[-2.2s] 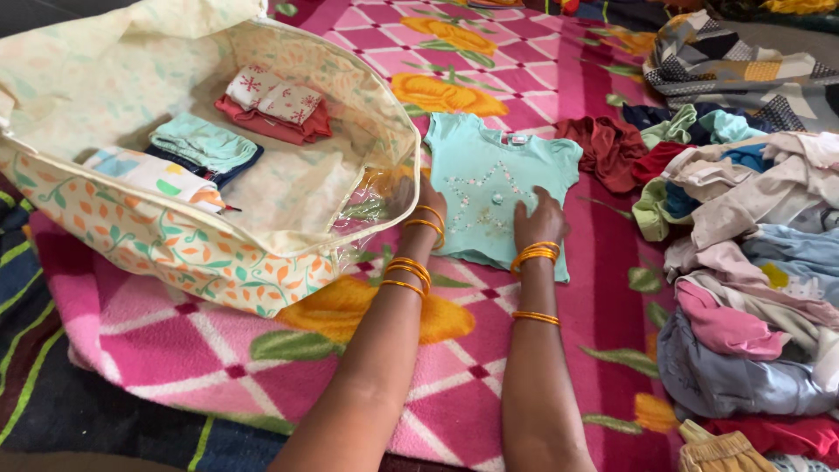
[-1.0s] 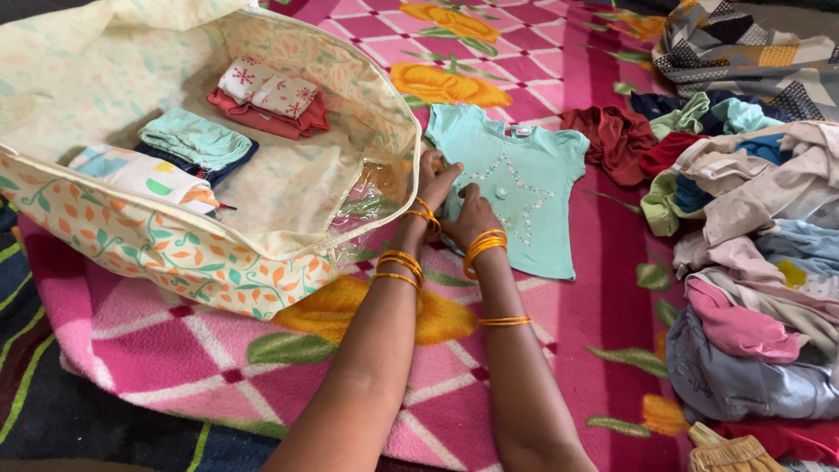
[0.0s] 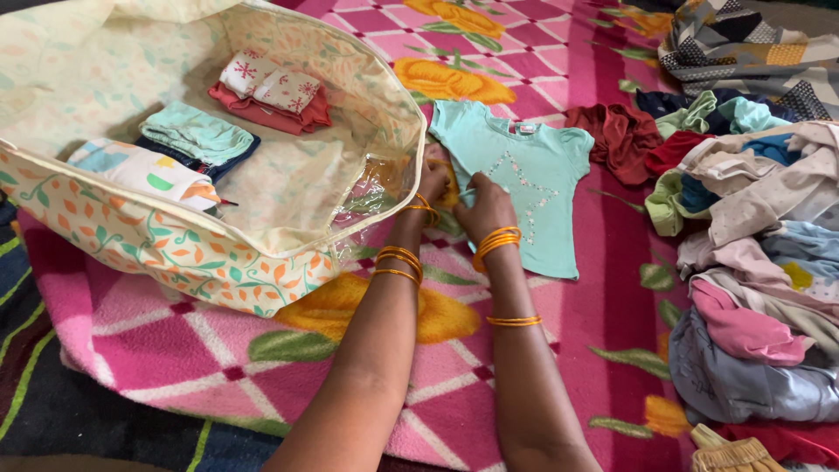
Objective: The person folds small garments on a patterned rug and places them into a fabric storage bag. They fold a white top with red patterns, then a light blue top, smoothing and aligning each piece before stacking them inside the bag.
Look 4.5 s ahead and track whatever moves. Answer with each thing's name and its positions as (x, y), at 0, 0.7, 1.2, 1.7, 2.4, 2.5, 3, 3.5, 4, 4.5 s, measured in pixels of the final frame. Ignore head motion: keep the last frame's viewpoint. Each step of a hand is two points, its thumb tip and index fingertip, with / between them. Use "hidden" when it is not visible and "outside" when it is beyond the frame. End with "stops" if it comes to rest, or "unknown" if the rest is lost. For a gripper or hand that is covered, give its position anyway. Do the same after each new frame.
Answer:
light blue top with star design: (518, 184) (546, 176) (592, 174) (568, 210) (525, 205) (525, 211) (527, 216) (525, 215) (520, 215) (529, 215)
left hand: (444, 164)/(438, 149) (451, 155)/(454, 137) (477, 100)/(470, 90) (483, 66)/(479, 53) (469, 149)/(477, 102) (471, 153)/(482, 109) (468, 222)/(444, 214) (469, 226)/(458, 201) (431, 206)/(427, 170) (527, 176)/(524, 162)
right hand: (458, 202)/(470, 185) (587, 175)/(595, 158) (695, 174)/(696, 184) (747, 170)/(754, 171) (591, 181)/(623, 166) (575, 190)/(617, 166) (493, 195)/(531, 170) (571, 198)/(615, 195) (570, 198)/(615, 196) (500, 197)/(524, 168)

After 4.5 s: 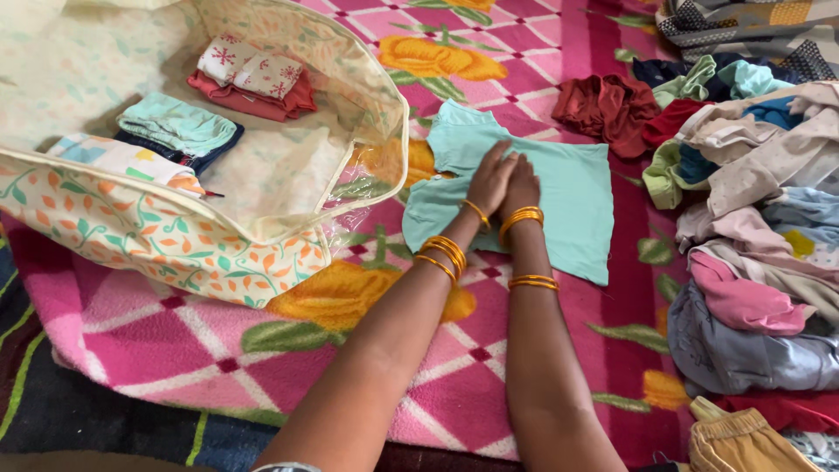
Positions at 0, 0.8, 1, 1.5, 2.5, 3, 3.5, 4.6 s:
light blue top with star design: (522, 197) (519, 192) (522, 190) (517, 184) (516, 192) (517, 190) (522, 175) (519, 174)
left hand: (518, 157)/(515, 142) (467, 129)/(447, 103) (469, 132)/(454, 102) (522, 182)/(502, 153) (438, 221)/(417, 200) (433, 213)/(415, 168) (439, 169)/(449, 151) (437, 156)/(425, 133)
right hand: (492, 179)/(516, 149) (565, 159)/(609, 152) (560, 163)/(604, 152) (539, 188)/(575, 179) (585, 261)/(606, 269) (612, 248)/(611, 245) (610, 238)/(606, 216) (600, 203)/(620, 184)

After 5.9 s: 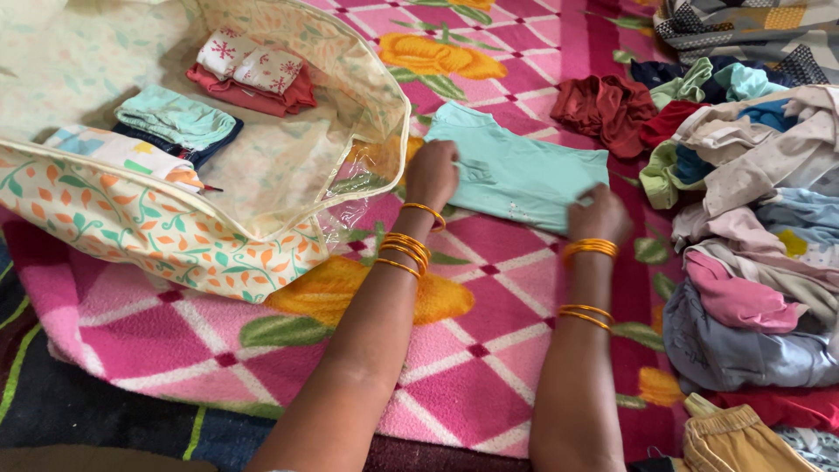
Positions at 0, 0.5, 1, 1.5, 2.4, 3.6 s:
left hand: (456, 169)/(458, 163) (434, 152)/(421, 143) (446, 158)/(438, 144) (450, 160)/(447, 148) (429, 178)/(445, 175) (497, 180)/(470, 149)
right hand: (575, 206)/(580, 199) (559, 192)/(564, 184) (489, 198)/(489, 172) (490, 198)/(494, 176) (485, 202)/(478, 190) (519, 188)/(554, 170)

